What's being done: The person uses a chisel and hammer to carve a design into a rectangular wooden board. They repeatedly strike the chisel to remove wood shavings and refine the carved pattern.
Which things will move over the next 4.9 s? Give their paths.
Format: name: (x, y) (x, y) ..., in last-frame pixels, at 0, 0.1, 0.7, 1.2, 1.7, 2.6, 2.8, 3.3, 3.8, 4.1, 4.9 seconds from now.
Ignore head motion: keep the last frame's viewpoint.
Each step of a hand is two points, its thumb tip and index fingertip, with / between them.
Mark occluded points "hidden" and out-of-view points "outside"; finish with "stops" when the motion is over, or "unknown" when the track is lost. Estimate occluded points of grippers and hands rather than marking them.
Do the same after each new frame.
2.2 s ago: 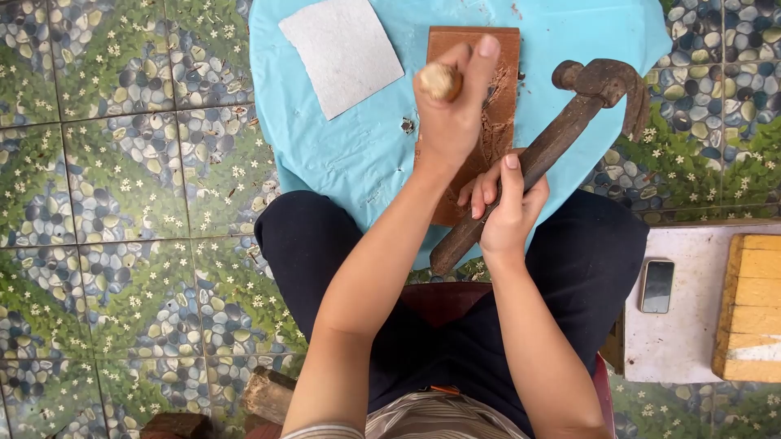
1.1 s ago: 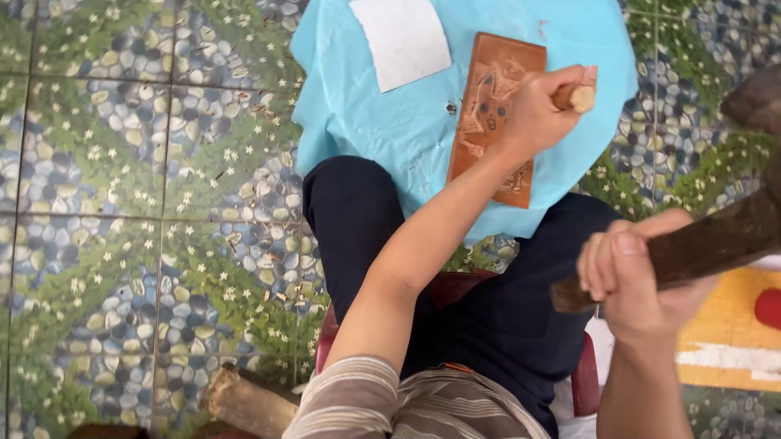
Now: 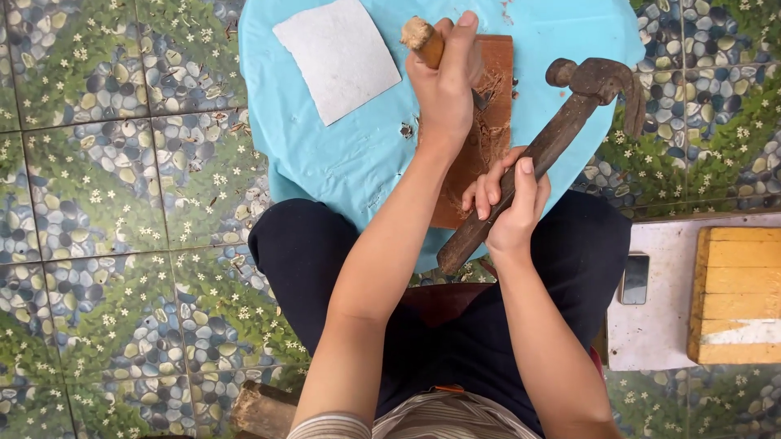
wooden-handled chisel: (442, 61) (434, 62) (470, 78) (466, 59) (443, 91) (462, 129) (461, 127) (475, 118) (488, 108) (495, 105) (403, 75)
claw hammer with wooden handle: (553, 140) (555, 140) (562, 139) (560, 137) (561, 136) (522, 234) (653, 395) (565, 231) (644, 306) (656, 303) (539, 149)
left hand: (471, 20)/(446, 67) (454, 18)/(441, 68) (515, 47)/(472, 91) (509, 22)/(466, 68) (476, 52)/(448, 94) (498, 106)/(486, 143) (494, 110)/(469, 139) (530, 118)/(471, 126) (534, 111)/(490, 121) (541, 108)/(486, 112) (428, 37)/(411, 76)
right hand: (524, 160)/(500, 169) (526, 161)/(501, 171) (527, 161)/(505, 171) (527, 161)/(505, 171) (525, 159)/(504, 171) (480, 272)/(493, 299) (538, 359)/(548, 426) (514, 255)/(545, 302) (544, 316)/(562, 350) (549, 310)/(574, 336) (508, 154)/(498, 170)

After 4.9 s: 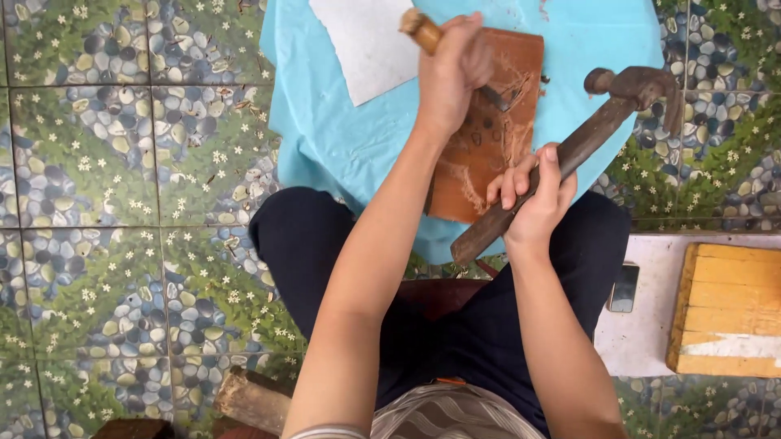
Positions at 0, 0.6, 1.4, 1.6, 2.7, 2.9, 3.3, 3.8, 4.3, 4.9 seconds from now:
wooden-handled chisel: (451, 56) (493, 61) (552, 54) (525, 104) (495, 120) (474, 85) (510, 48) (529, 55) (551, 70) (576, 89)
claw hammer with wooden handle: (580, 144) (593, 134) (598, 129) (598, 129) (595, 127) (595, 127) (597, 124) (599, 121) (601, 130) (714, 357)
left hand: (484, 19)/(459, 58) (548, 33)/(501, 80) (607, 20)/(545, 68) (573, 61)/(525, 110) (540, 81)/(505, 138) (518, 45)/(488, 110) (573, 13)/(519, 66) (588, 18)/(531, 68) (601, 36)/(547, 82) (618, 88)/(577, 103)
right hand: (548, 146)/(534, 163) (555, 145)/(539, 154) (555, 143)/(539, 156) (560, 141)/(542, 163) (558, 143)/(539, 155) (557, 147)/(541, 147) (561, 140)/(544, 148) (561, 141)/(542, 148) (555, 145)/(548, 156) outside/(768, 357)

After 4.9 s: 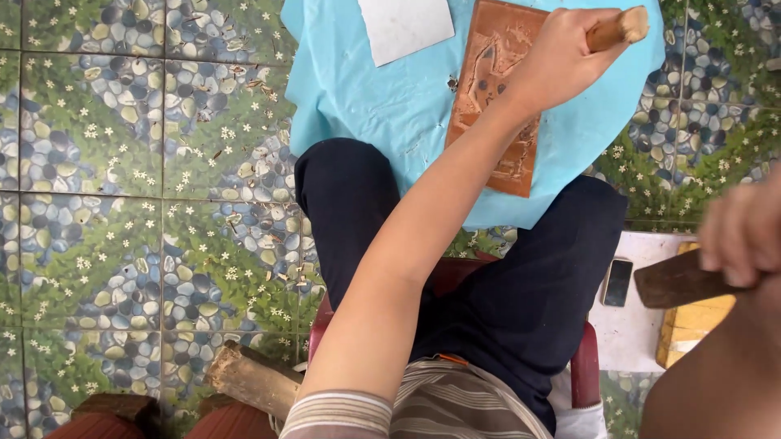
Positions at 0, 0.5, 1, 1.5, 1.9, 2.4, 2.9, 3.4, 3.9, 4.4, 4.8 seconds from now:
wooden-handled chisel: (594, 40) (591, 32) (597, 32) (583, 36) (589, 35) (594, 32) (601, 28) (598, 35) (605, 13) outside outside
claw hammer with wooden handle: (720, 268) (641, 114) outside outside outside (757, 125) (775, 166) outside (597, 94) (598, 86) (599, 86)
left hand: (635, 37)/(594, 56) (632, 41)/(629, 32) (623, 34)/(618, 40) (614, 45)/(568, 55) (614, 45)/(571, 49) (615, 44)/(583, 57) (620, 45)/(586, 48) (631, 43)/(585, 50) outside/(597, 29) outside outside
right hand: outside/(769, 265) (586, 133)/(609, 158) (703, 106)/(725, 122) outside (688, 144)/(707, 155) (661, 146)/(689, 149) (647, 190)/(646, 209) (725, 127)/(717, 151) (556, 92)/(541, 132) (558, 94)/(549, 108) (561, 96)/(552, 108)

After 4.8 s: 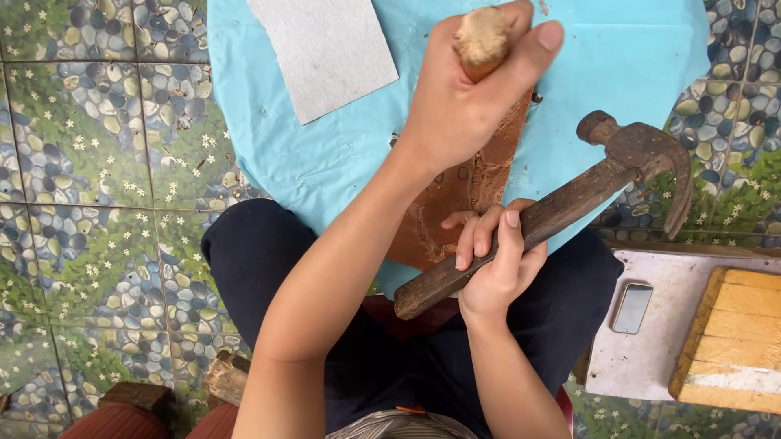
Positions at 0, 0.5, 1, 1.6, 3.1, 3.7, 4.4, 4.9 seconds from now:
wooden-handled chisel: (483, 59) (532, 117) (481, 182) (542, 167) (432, 85) (456, 128) (543, 149) (564, 148)
claw hammer with wooden handle: (561, 205) (563, 207) (574, 218) outside (543, 229) (548, 233) (674, 308) (673, 334)
left hand: (554, 31)/(476, 70) (601, 102)/(556, 138) (549, 160)/(480, 186) (597, 179)/(525, 174) (486, 59)/(437, 87) (525, 107)/(458, 141) (585, 149)/(529, 158) (603, 156)/(563, 159)
right hand: (510, 211)/(499, 224) (512, 213)/(497, 229) (520, 217)/(502, 265) outside (502, 230)/(485, 239) (503, 235)/(482, 254) (620, 298)/(614, 279) (570, 344)/(583, 392)

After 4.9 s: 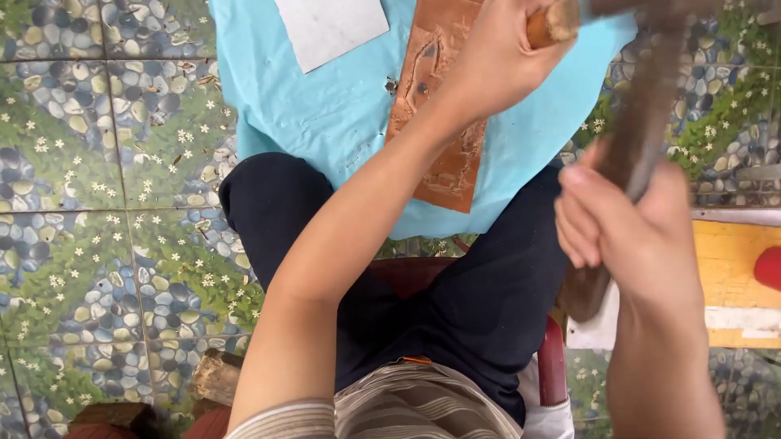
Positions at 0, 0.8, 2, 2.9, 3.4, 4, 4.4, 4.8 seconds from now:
wooden-handled chisel: (538, 30) (541, 43) outside (458, 38) (483, 51) (491, 31) (474, 57) (475, 72)
claw hammer with wooden handle: (637, 128) (728, 234) (526, 109) (540, 112) (539, 118) (543, 113) (542, 114) (537, 123)
left hand: (568, 34)/(538, 37) (580, 38)/(521, 55) outside outside/(462, 52) (535, 14)/(491, 65) outside/(493, 43) (526, 21)/(476, 67) (520, 27)/(481, 82)
right hand: (563, 170)/(578, 204) (669, 220)/(659, 267) (488, 116)/(475, 124) (499, 125)/(485, 131) (497, 134)/(485, 131) (498, 128)/(487, 131) (502, 127)/(486, 135) (496, 140)/(484, 137)

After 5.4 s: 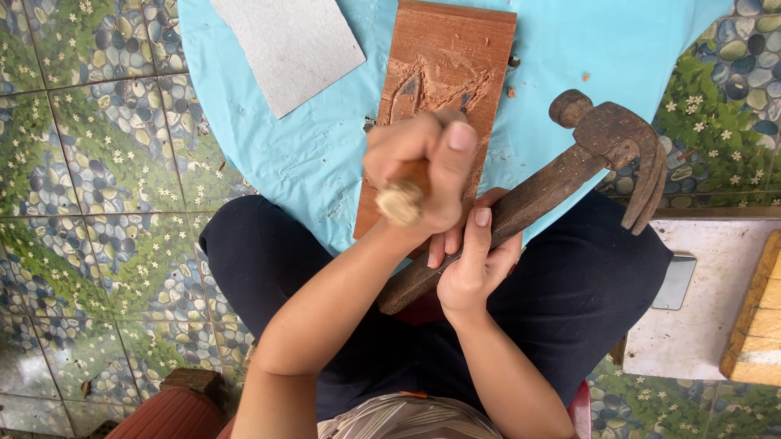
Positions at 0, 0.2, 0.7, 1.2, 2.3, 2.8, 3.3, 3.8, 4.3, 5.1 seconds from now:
wooden-handled chisel: (415, 178) (409, 172) (366, 135) (369, 191) (370, 176) (367, 189) (408, 148) (386, 189) (396, 192) (402, 190)
claw hammer with wooden handle: (539, 195) (536, 192) (526, 201) (521, 205) (530, 205) (527, 197) (383, 290) (342, 354) (352, 359) (387, 317)
left hand: (463, 119)/(438, 181) (472, 122)/(429, 183) (401, 94)/(372, 135) (394, 160)/(390, 208) (360, 164)/(378, 162) (362, 181)/(389, 169) (405, 172)/(412, 160) (390, 187)/(398, 163) (394, 188)/(411, 169) (406, 190)/(417, 170)
right hand: (483, 211)/(466, 209) (480, 210)/(467, 207) (473, 213)/(461, 223) (478, 211)/(467, 207) (484, 211)/(476, 202) (487, 205)/(482, 194) (384, 338)/(413, 329) (375, 392)/(399, 370) (385, 400)/(403, 365) (419, 360)/(431, 327)

